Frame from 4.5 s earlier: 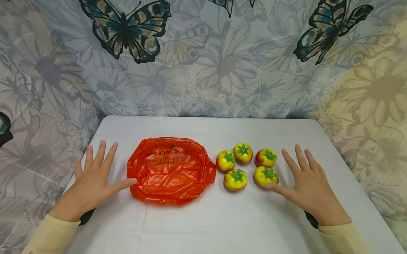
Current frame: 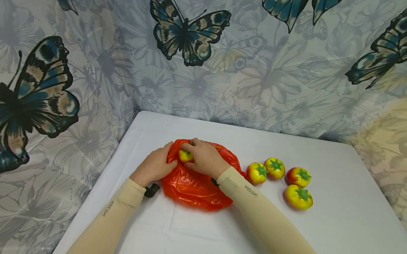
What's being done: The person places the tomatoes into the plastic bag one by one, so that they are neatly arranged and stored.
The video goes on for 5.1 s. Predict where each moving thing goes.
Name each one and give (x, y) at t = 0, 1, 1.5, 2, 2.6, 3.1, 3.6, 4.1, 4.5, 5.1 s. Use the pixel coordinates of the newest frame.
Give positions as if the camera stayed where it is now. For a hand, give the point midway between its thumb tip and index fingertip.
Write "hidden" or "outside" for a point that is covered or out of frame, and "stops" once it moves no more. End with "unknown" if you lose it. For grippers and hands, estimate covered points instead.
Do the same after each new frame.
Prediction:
yellow-red tomato: (256, 173) (256, 173) (256, 173) (258, 172) (254, 160) (233, 153) (217, 154) (210, 156) stops
right hand: (187, 157) (250, 169) (263, 174) (260, 175) (256, 163) (233, 155) (218, 157) (211, 158) stops

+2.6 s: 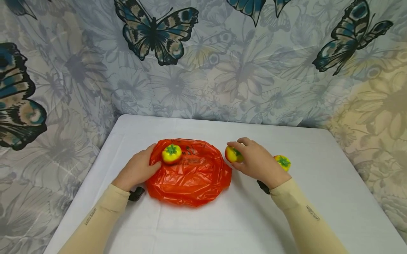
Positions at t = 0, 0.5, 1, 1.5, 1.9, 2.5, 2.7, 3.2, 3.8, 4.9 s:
yellow-red tomato: (235, 153) (213, 148) (198, 150) (193, 153) stops
right hand: (236, 156) (213, 150) (198, 153) (192, 155) (191, 155) (190, 155) (190, 155) (189, 155) (226, 159) (280, 184)

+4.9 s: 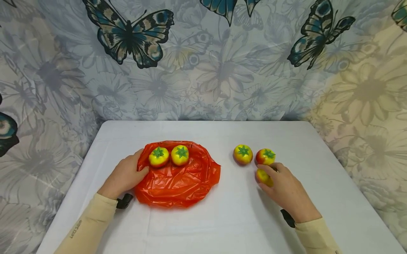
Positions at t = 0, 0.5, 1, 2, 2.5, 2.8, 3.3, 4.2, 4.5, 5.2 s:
yellow-red tomato: (266, 177) (264, 177) (250, 171) (185, 161) (162, 168) (157, 171) (153, 174) (154, 177) (155, 177) (158, 180)
right hand: (264, 177) (262, 178) (249, 173) (183, 164) (160, 172) (154, 175) (150, 177) (151, 181) (151, 180) (220, 158)

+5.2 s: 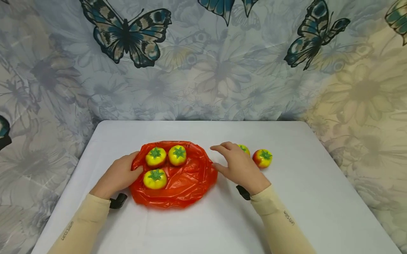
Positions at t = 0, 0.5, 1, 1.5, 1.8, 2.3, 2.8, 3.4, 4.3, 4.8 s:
yellow-red tomato: (263, 158) (263, 158) (262, 157) (263, 157) (263, 156) (252, 147) (210, 151) (182, 170) (176, 181) (175, 183)
right hand: (217, 158) (261, 150) (262, 155) (262, 156) (263, 155) (250, 147) (208, 151) (179, 172) (173, 184) (173, 187)

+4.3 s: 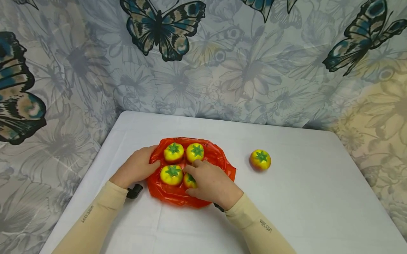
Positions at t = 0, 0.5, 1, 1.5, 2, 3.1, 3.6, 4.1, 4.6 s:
yellow-red tomato: (260, 159) (260, 159) (260, 159) (260, 159) (260, 159) (260, 158) (259, 157) (244, 153) (222, 155)
right hand: (191, 183) (191, 186) (191, 186) (190, 185) (228, 164) (261, 157) (260, 157) (245, 152) (221, 154)

